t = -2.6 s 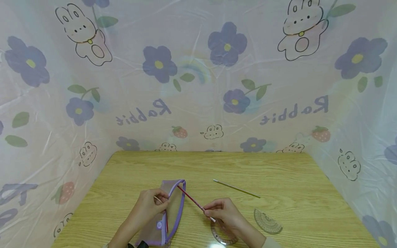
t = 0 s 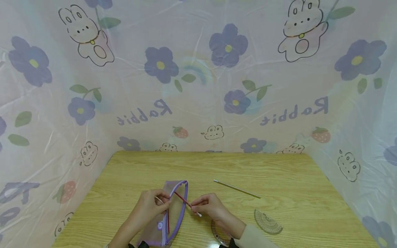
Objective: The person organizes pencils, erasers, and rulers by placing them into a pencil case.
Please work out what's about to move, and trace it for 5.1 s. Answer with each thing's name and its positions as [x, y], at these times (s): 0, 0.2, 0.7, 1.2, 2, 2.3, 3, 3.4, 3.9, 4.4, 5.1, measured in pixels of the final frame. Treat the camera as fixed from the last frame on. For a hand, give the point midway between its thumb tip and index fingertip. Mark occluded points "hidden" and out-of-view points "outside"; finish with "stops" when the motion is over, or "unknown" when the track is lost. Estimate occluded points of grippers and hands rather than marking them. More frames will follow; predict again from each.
red pencil with white eraser: [184, 200] [182, 200] [180, 197] [178, 197] [175, 199] [174, 199] [172, 202] [171, 204] [168, 210] [167, 212] hidden
right hand: [193, 209] [192, 208] [189, 206] [187, 206] [182, 208] [181, 208] [177, 210] [175, 212] [172, 213] [174, 211] [185, 205]

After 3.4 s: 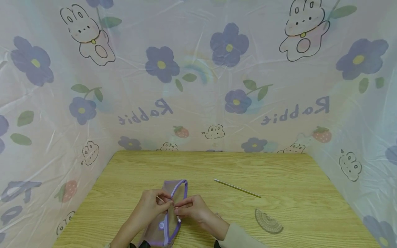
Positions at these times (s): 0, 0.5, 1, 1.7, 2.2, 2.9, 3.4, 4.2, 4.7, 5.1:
red pencil with white eraser: [172, 203] [169, 209] [168, 211] hidden hidden hidden hidden hidden hidden hidden
right hand: [176, 211] [173, 212] [175, 210] [186, 204] [194, 201] [203, 201] [210, 199] [219, 197] [222, 195] [227, 193]

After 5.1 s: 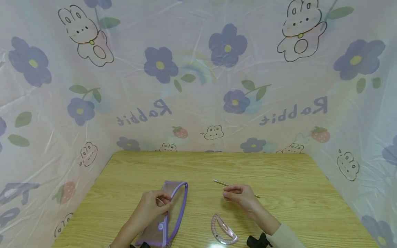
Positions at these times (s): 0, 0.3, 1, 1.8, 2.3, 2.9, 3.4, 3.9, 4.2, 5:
right hand: [226, 193] [229, 193] [237, 190] [250, 188] [256, 187] [258, 189] [259, 192] [258, 196] stops

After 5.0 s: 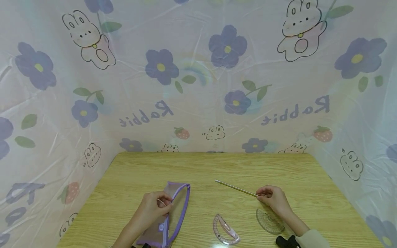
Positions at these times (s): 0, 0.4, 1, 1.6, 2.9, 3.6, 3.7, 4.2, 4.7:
yellow pencil with white eraser: [238, 189] [239, 189] [240, 189] [240, 188] [243, 189] [243, 189] [242, 190] [238, 192] [232, 194]

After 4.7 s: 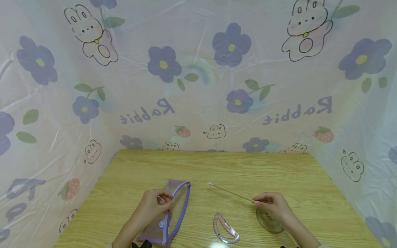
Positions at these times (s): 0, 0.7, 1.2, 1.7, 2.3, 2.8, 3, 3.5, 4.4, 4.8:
yellow pencil with white eraser: [233, 194] [223, 197] [217, 198] [212, 197] [206, 196] [202, 194] [201, 194] [198, 193] [192, 195] [189, 196]
right hand: [256, 203] [246, 205] [239, 206] [233, 204] [227, 203] [223, 201] [222, 201] [218, 200] [211, 203] [208, 206]

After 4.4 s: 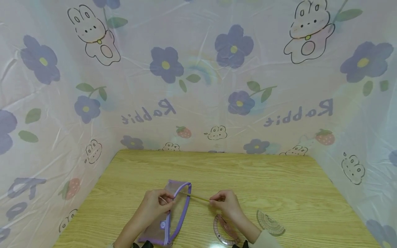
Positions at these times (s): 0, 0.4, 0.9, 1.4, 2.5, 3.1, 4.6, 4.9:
yellow pencil with white eraser: [192, 196] [190, 197] [187, 199] [186, 201] [186, 197] [184, 197] [176, 200] [175, 200]
right hand: [212, 204] [209, 207] [205, 211] [203, 214] [202, 211] [199, 210] [186, 216] [184, 217]

